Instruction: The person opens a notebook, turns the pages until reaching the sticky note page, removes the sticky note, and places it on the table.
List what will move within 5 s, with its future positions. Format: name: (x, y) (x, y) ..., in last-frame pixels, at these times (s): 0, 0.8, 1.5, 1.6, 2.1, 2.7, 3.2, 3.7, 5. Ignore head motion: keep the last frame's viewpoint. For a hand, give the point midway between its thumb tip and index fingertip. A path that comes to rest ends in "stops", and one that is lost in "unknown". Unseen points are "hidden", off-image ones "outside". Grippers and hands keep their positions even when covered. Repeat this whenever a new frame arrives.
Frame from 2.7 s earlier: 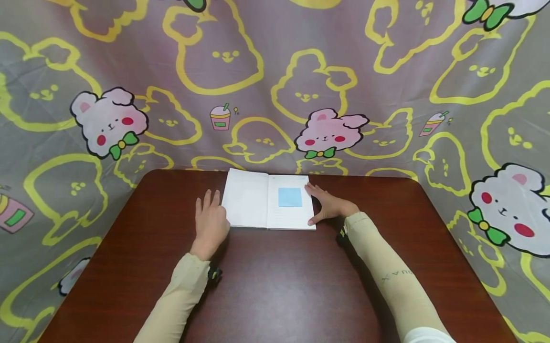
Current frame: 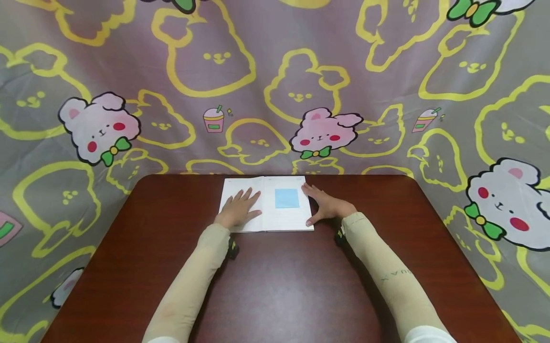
blue sticky note: (287, 198) (287, 198) (284, 193) (284, 192) (279, 193) (279, 194) (283, 193) (292, 186) (320, 191)
right hand: (305, 205) (282, 204) (279, 204) (280, 203) (280, 201) (283, 200) (284, 191) (298, 180) (321, 199)

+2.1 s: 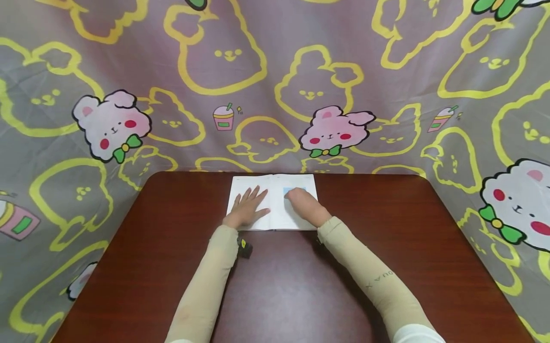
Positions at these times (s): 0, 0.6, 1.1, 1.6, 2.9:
blue sticky note: (288, 192) (288, 193) (293, 192) (301, 185) (330, 191)
right hand: (288, 200) (292, 199) (293, 190) (307, 179) (331, 199)

